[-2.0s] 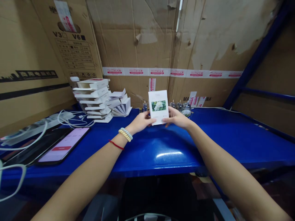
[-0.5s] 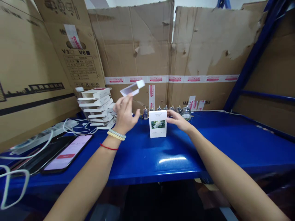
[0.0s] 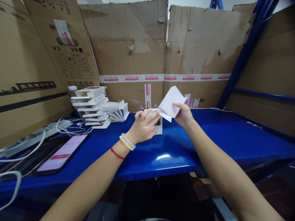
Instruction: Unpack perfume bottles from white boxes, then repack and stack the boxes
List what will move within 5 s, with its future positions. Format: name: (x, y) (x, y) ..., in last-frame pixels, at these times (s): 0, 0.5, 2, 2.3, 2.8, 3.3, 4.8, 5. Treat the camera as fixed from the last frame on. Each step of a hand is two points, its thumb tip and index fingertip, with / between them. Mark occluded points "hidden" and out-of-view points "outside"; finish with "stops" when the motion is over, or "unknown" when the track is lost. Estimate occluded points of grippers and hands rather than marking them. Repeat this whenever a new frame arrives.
white box with green and white flower picture: (157, 123) (154, 122) (153, 121) (150, 119) (153, 130) (156, 134) (155, 131) (154, 130)
white cardboard insert: (171, 103) (174, 109) (167, 108) (163, 112) (171, 103) (165, 101) (155, 116) (153, 119)
left hand: (156, 125)/(161, 117) (156, 118)/(151, 107) (156, 120)/(140, 106) (158, 124)/(140, 104) (151, 132)/(152, 113) (157, 120)/(156, 116) (148, 119)/(150, 111) (146, 119)/(148, 112)
right hand: (173, 103)/(171, 99) (173, 108)/(171, 105) (172, 101)/(166, 103) (167, 106)/(159, 107) (178, 97)/(167, 97) (174, 100)/(163, 96) (159, 118)/(154, 110) (158, 116)/(154, 115)

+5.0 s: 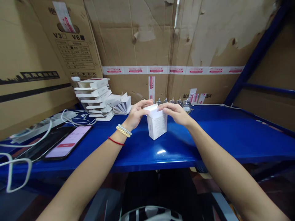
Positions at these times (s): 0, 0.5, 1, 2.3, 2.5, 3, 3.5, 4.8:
white box with green and white flower picture: (157, 123) (157, 123) (154, 119) (205, 109) (209, 109) stops
white box with pink flower picture: (93, 82) (93, 82) (93, 82) (93, 82) (93, 82) (93, 82) (95, 82) (166, 129)
left hand: (150, 113)/(152, 105) (153, 119)/(152, 119) (148, 113)/(149, 111) (120, 105)/(114, 100) (119, 106)/(114, 97) (113, 100)/(110, 95) (103, 81)/(84, 81) (115, 100)/(116, 99)
right hand: (162, 109)/(158, 109) (160, 118)/(157, 115) (160, 127)/(156, 116) unknown

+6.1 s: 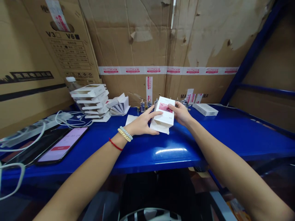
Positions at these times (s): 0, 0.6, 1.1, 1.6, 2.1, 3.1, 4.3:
white box with pink flower picture: (164, 112) (158, 99) (162, 96) (163, 98) (162, 99) (161, 99) (157, 102)
left hand: (158, 134)/(163, 112) (157, 117)/(149, 101) (153, 111)/(151, 111) (151, 109)/(149, 108) (151, 109)/(148, 109) (151, 109)/(148, 112) (156, 115)/(155, 106)
right hand: (167, 104)/(171, 103) (161, 110)/(163, 105) (164, 107)/(167, 104) (162, 109)/(164, 106) (163, 108)/(163, 107) (165, 105)/(163, 107) (161, 118)/(160, 99)

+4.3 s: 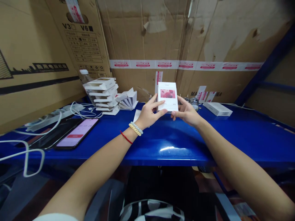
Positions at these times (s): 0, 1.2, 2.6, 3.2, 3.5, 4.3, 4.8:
white box with pink flower picture: (168, 97) (170, 111) hidden hidden (177, 125) (164, 114) (167, 114)
white cardboard insert: (138, 116) (142, 119) (170, 105) (170, 105) (173, 106) (177, 96) (208, 80)
left hand: (166, 110)/(165, 101) (142, 123)/(142, 106) (168, 124)/(160, 93) (169, 123)/(163, 92) (171, 126)/(164, 92) (173, 119)/(168, 107) (168, 117)/(161, 103)
right hand: (171, 114)/(170, 95) (172, 120)/(170, 109) (184, 108)/(168, 102) (185, 105)/(165, 108) (178, 110)/(175, 103) (185, 99)/(178, 98) (213, 87)/(198, 85)

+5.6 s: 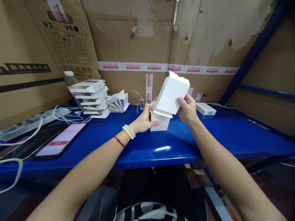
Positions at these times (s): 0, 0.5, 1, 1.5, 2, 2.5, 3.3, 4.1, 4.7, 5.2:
white box with pink flower picture: (160, 121) (161, 121) (161, 122) (160, 122) (159, 117) (159, 117) (159, 117) (152, 104) (216, 80) (210, 93)
white cardboard insert: (172, 94) (170, 95) (169, 97) (162, 104) (159, 109) (159, 108) hidden hidden hidden hidden
left hand: (162, 123)/(153, 112) (162, 123)/(154, 109) (161, 125)/(155, 103) (160, 121)/(151, 99) (159, 118)/(154, 108) (157, 117)/(155, 108) (157, 118)/(152, 108) (150, 105)/(135, 97) (151, 106)/(140, 98) (152, 110)/(146, 100)
right hand: (178, 98)/(176, 94) (175, 101)/(172, 93) (174, 102)/(170, 96) (164, 111)/(163, 106) (165, 109)/(166, 109) (172, 105)/(168, 106) (167, 112)/(164, 107) (160, 118)/(163, 102) (203, 94)/(217, 88) unknown

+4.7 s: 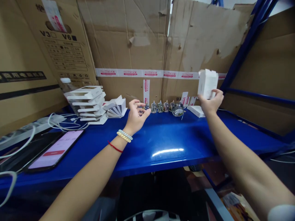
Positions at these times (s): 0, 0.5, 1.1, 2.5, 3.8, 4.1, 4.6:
white box with pink flower picture: (208, 85) (203, 97) (199, 108) stops
white box with yellow flower picture: (84, 92) (84, 92) (84, 92) (86, 76) (154, 111) (149, 114) (152, 118)
left hand: (150, 111)/(139, 103) (150, 114)/(145, 105) (113, 108)/(110, 102) (98, 86)/(79, 78) (148, 117)/(145, 110) (147, 113)/(142, 105) (142, 112)/(139, 110)

